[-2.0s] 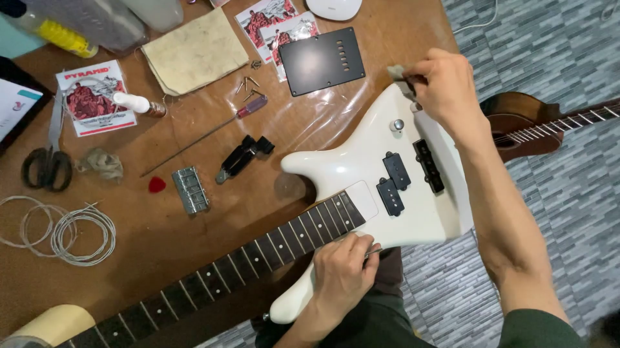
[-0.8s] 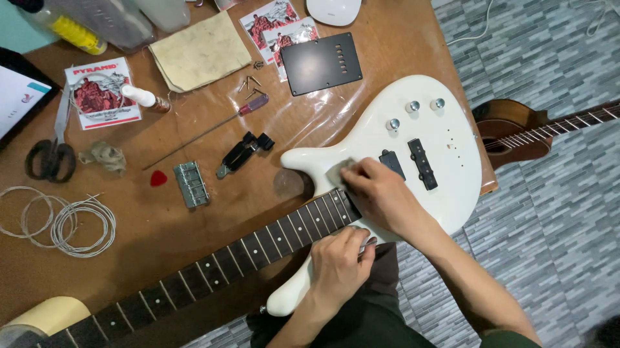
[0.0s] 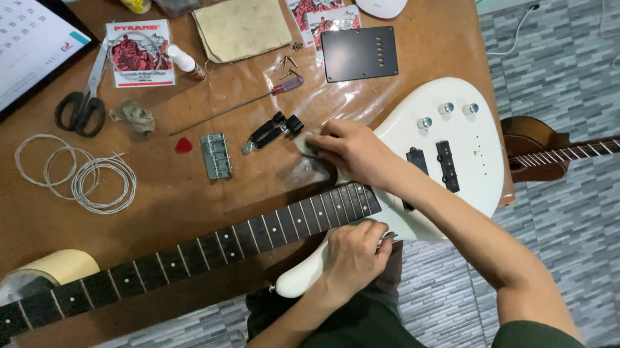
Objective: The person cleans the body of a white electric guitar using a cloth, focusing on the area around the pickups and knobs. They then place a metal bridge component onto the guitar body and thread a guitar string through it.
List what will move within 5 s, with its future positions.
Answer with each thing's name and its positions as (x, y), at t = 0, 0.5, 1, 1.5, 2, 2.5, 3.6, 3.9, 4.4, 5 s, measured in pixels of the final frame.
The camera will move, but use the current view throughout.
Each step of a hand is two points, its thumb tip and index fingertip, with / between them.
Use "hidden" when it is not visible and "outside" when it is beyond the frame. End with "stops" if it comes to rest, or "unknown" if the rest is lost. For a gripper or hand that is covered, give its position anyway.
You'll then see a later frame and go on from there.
small grey-green cloth: (306, 144) (306, 145) (332, 131) (384, 163) (403, 179) hidden (405, 188) (429, 168) (463, 139) (468, 135)
small thin metal tool: (387, 237) (391, 236) (396, 237) (396, 233) (383, 251) hidden hidden (368, 236) (379, 222) (380, 224)
left hand: (386, 235)/(381, 232) (387, 236)/(383, 233) (392, 234)/(386, 234) (397, 233)/(386, 235) (390, 246)/(383, 247) (96, 310)/(66, 330) (162, 300)/(160, 301) (386, 229)/(381, 209) (386, 216)/(384, 202) (387, 216)/(385, 202)
right hand: (318, 152)/(307, 139) (307, 154)/(305, 147) (349, 163)/(336, 150) (379, 182)/(372, 170) (415, 182)/(408, 172) (314, 232)/(313, 186) (422, 186)/(426, 177) (441, 215)/(469, 178) (454, 153)/(458, 145) (462, 142)/(475, 114)

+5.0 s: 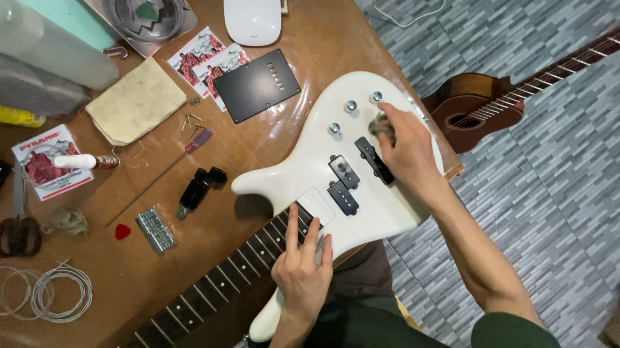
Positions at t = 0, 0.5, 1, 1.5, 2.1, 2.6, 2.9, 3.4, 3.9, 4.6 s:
small grey-green cloth: (382, 127) (399, 114) (395, 110) (407, 104) (436, 106) (397, 95) (431, 172) (411, 146) (420, 171) (383, 205)
right hand: (381, 135)/(379, 106) (397, 116)/(404, 99) (394, 116)/(397, 107) (408, 114)/(405, 104) (445, 106)/(440, 98) (397, 100)/(396, 90) (430, 177)/(433, 168) (407, 152)/(410, 146) (421, 178)/(422, 172) (380, 215)/(386, 207)

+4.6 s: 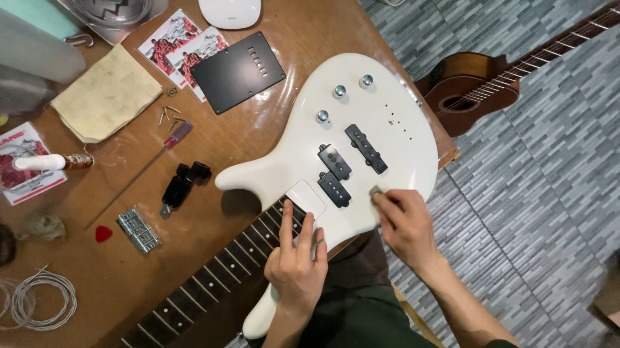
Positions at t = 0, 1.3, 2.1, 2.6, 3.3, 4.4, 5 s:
small grey-green cloth: (376, 194) (370, 167) (401, 165) (376, 160) (381, 170) (399, 155) (387, 156)
right hand: (373, 205)/(379, 197) (372, 171)/(370, 166) (400, 164)/(402, 159) (382, 165)/(377, 159) (380, 179)/(380, 173) (395, 147)/(394, 141) (383, 152)/(383, 150)

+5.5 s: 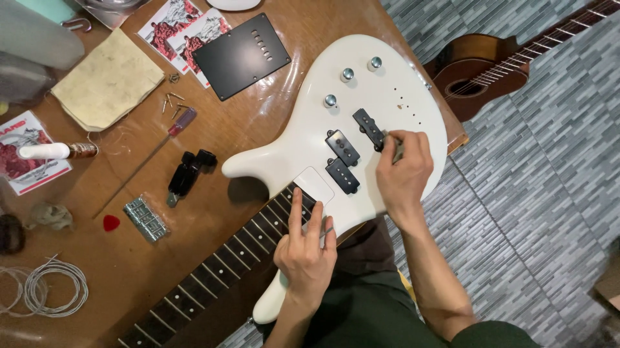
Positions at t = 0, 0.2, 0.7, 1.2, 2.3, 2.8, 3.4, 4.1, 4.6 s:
small grey-green cloth: (393, 145) (400, 153) (401, 155) (396, 158) (397, 135) (386, 145) (393, 130) (380, 133) (394, 127)
right hand: (391, 138)/(390, 138) (391, 147)/(390, 140) (396, 149)/(394, 142) (390, 149)/(385, 144) (394, 129)/(394, 124) (377, 137)/(375, 134) (386, 118)/(383, 116) (371, 125)/(368, 122) (383, 118)/(379, 115)

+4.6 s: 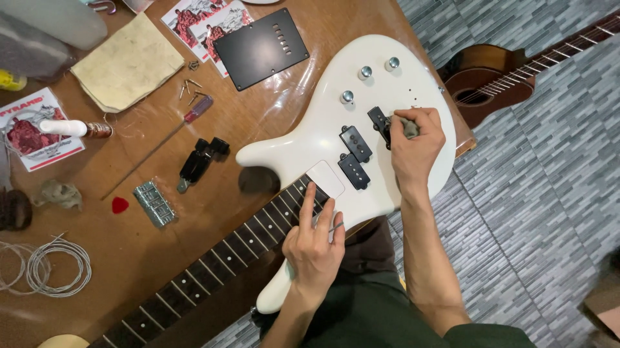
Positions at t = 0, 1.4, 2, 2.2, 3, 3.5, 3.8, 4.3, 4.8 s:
small grey-green cloth: (407, 127) (387, 132) (384, 123) (388, 126) (384, 115) (421, 116) (390, 123) (383, 132) (413, 108)
right hand: (397, 117)/(393, 114) (389, 146)/(387, 138) (386, 129)/(383, 125) (390, 137)/(386, 130) (387, 124)/(384, 122) (426, 109)/(426, 103) (388, 113)/(388, 112) (384, 132)/(382, 129) (414, 104)/(412, 100)

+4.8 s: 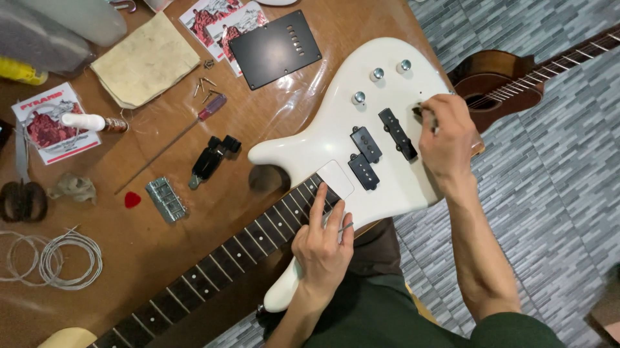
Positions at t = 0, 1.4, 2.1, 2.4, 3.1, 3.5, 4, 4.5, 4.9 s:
small grey-green cloth: (422, 113) (424, 123) (402, 142) (432, 131) (407, 140) (413, 137) (398, 147) (399, 133) (423, 127)
right hand: (424, 109)/(422, 105) (425, 119)/(418, 114) (407, 134)/(398, 131) (432, 122)/(426, 119) (413, 133)/(401, 127) (416, 129)/(404, 123) (396, 137)/(391, 131) (399, 122)/(392, 120) (415, 117)/(412, 112)

